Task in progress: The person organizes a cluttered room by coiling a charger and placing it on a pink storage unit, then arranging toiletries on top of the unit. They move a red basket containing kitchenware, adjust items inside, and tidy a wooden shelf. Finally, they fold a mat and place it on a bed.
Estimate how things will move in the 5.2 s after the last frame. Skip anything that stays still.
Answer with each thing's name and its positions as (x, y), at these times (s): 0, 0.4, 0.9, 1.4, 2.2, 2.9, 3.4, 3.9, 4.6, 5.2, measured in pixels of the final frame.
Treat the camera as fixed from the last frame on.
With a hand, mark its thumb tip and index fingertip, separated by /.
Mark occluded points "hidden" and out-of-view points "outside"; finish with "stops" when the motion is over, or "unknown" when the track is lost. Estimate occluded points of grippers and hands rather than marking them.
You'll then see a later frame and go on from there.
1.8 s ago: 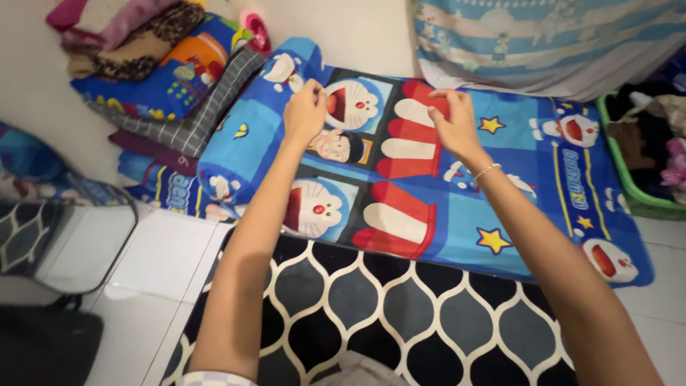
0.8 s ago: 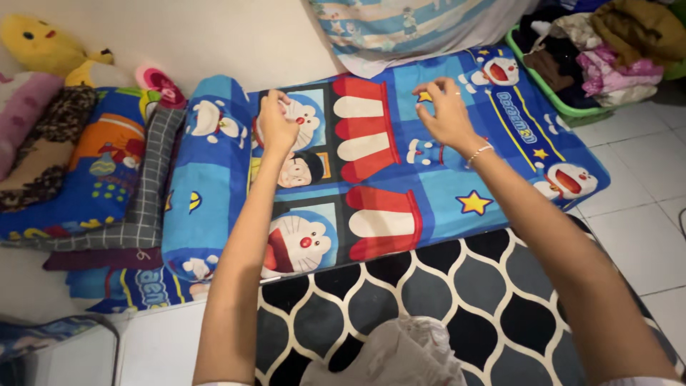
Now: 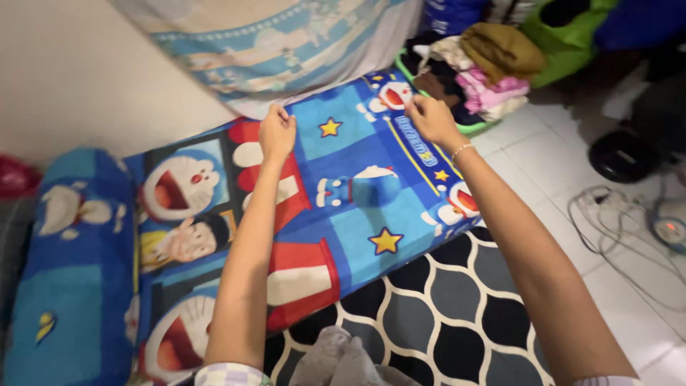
left hand: (293, 115)/(284, 116) (302, 119)/(295, 121) (303, 116)/(295, 120) (302, 104)/(295, 109) (328, 122)/(325, 127) (354, 89)/(351, 93) (354, 89)/(354, 97) (364, 91)/(353, 97) (365, 93)/(358, 97) (374, 95)/(365, 100)
right hand: (407, 104)/(411, 111) (407, 116)/(406, 111) (409, 112)/(409, 108) (421, 116)/(419, 109) (424, 105)/(422, 99) (455, 99)/(456, 93) (457, 101)/(455, 94) (456, 108)/(452, 101) (474, 104)/(474, 93) (450, 122)/(448, 111)

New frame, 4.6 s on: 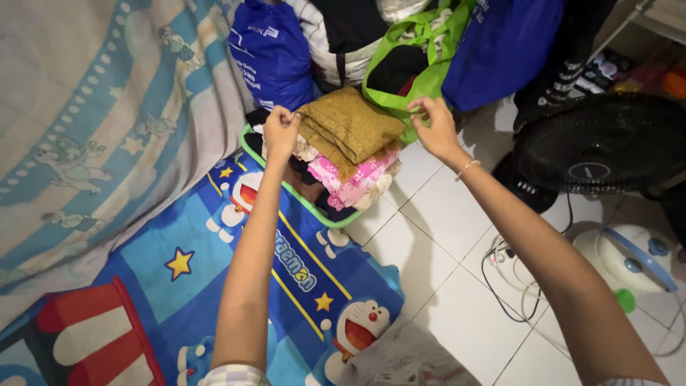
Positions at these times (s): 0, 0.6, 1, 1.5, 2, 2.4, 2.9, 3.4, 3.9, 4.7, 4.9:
folded mustard-brown cloth: (349, 127) (349, 127) (349, 127) (349, 127) (349, 127) (349, 127) (309, 93) (303, 131) (313, 147) (342, 70) (353, 65)
lime green tote bag: (413, 73) (413, 73) (413, 73) (413, 73) (413, 73) (364, 53) (360, 57) (361, 81) (371, 63) (390, 8) (390, 8)
left hand: (299, 116)/(291, 122) (308, 118)/(300, 124) (300, 121)/(291, 127) (269, 138)/(262, 144) (285, 134)/(279, 140) (291, 153)/(276, 150) (290, 150)/(276, 145) (290, 161)/(273, 159) (302, 157)/(292, 156) (334, 90)/(314, 96) (351, 89)/(341, 102)
right hand: (414, 119)/(412, 109) (392, 139)/(389, 128) (394, 135)/(391, 126) (353, 113)/(351, 103) (342, 117)/(346, 99) (327, 113)/(334, 95) (328, 110)/(334, 94) (326, 122)/(331, 106) (345, 107)/(350, 97) (377, 81)/(385, 74) (365, 100)/(377, 97)

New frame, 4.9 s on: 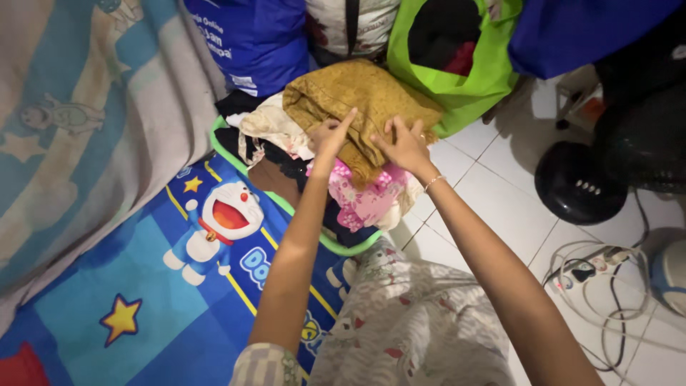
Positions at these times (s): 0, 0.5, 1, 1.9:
folded mustard-brown cloth: (356, 109) (373, 116) (312, 138) (312, 138)
left hand: (353, 115)/(339, 127) (362, 122)/(352, 132) (359, 121)/(328, 103) (470, 266)/(454, 241)
right hand: (373, 138)/(391, 130) (411, 127)/(414, 134) (451, 144)/(452, 143) (555, 260)/(576, 252)

